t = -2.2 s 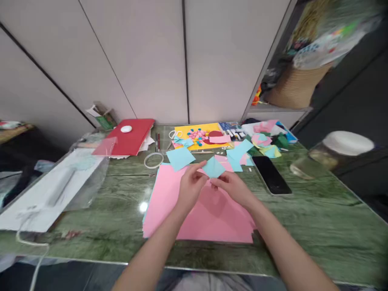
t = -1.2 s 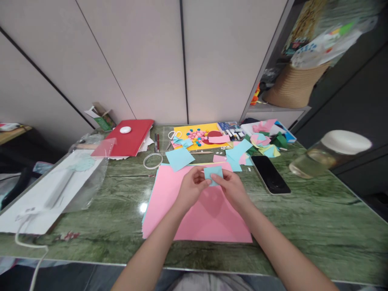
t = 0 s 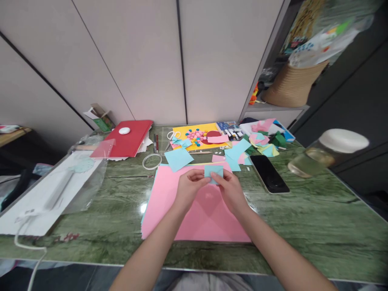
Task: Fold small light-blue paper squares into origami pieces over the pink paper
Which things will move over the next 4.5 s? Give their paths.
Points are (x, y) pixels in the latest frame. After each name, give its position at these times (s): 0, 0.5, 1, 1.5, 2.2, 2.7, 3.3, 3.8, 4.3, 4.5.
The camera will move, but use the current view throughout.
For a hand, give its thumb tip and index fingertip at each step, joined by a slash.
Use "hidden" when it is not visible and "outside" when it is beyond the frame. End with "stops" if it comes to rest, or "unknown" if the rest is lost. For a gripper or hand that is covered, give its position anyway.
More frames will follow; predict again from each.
light-blue folded origami paper: (213, 173) (210, 178) (209, 180) (212, 180) (211, 179) (211, 178) (207, 180) stops
left hand: (210, 180)/(208, 174) (211, 180)/(208, 176) (210, 181)/(208, 175) (212, 183)/(207, 176) (208, 176)/(210, 181) (207, 178)/(205, 169) (202, 172)/(200, 170) stops
right hand: (212, 174)/(211, 172) (212, 175)/(216, 182) (215, 171)/(216, 179) (219, 166)/(212, 174) (213, 175)/(213, 176) (214, 172)/(217, 178) (215, 171)/(211, 173) (216, 171)/(215, 173) (218, 169)/(214, 172) (213, 173)/(213, 175)

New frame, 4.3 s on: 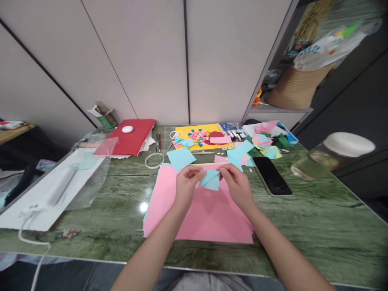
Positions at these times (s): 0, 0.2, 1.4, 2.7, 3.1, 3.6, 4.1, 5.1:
light-blue folded origami paper: (210, 179) (210, 178) (212, 176) (210, 178) (209, 178) (209, 177) (205, 173) (206, 170)
left hand: (205, 172)/(202, 170) (206, 172)/(203, 170) (207, 174)/(204, 167) (215, 179)/(214, 168) (213, 179)/(213, 168) (213, 178)/(209, 166) (210, 176)/(203, 164) (212, 178)/(210, 172)
right hand: (222, 170)/(218, 172) (217, 173)/(217, 176) (216, 177)/(215, 168) (217, 174)/(219, 177) (216, 175)/(215, 170) (216, 175)/(218, 178) (217, 175)/(218, 182) (216, 174)/(217, 181)

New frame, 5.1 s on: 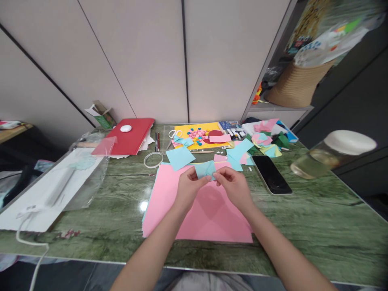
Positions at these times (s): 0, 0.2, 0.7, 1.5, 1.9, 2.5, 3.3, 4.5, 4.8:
light-blue folded origami paper: (206, 170) (205, 170) (212, 176) (204, 170) (204, 170) (205, 170) (209, 171) (209, 172) (207, 169)
left hand: (212, 177)/(209, 171) (211, 177)/(209, 171) (216, 183)/(214, 175) (206, 173)/(205, 170) (205, 172)/(202, 167) (207, 172)/(202, 166) (210, 178)/(209, 173) (212, 179)/(211, 176) (212, 178)/(208, 170)
right hand: (216, 174)/(217, 180) (215, 174)/(217, 180) (213, 177)/(214, 180) (213, 179)/(215, 183) (213, 180)/(215, 185) (215, 176)/(217, 184) (217, 174)/(218, 162) (216, 177)/(216, 179) (217, 178)/(214, 176)

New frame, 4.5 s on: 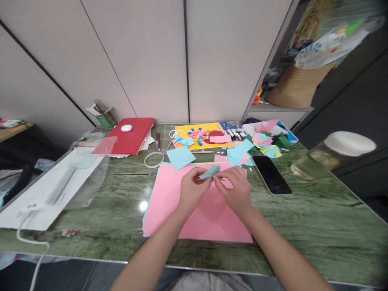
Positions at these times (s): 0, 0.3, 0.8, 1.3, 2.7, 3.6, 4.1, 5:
light-blue folded origami paper: (210, 172) (208, 169) (206, 167) (206, 167) (215, 171) (216, 171) (221, 171) (220, 174)
left hand: (212, 179)/(211, 176) (213, 178)/(209, 170) (209, 174)/(205, 168) (208, 173)/(205, 167) (218, 181)/(216, 177) (216, 179)/(213, 178) (213, 178)/(210, 171) (213, 176)/(211, 173)

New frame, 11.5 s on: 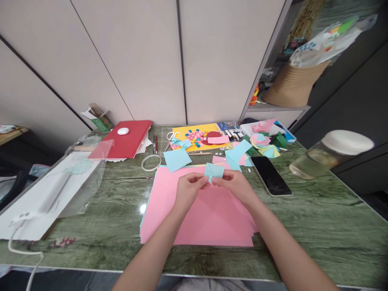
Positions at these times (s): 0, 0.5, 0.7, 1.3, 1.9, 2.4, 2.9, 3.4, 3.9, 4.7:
right hand: (213, 179)/(212, 180) (215, 175)/(219, 183) (215, 175)/(224, 183) (214, 177)/(213, 179) (211, 181)/(211, 179) (213, 179)/(215, 183) (214, 179)/(213, 181) (215, 176)/(215, 182) (215, 175)/(212, 176) (215, 174)/(216, 179)

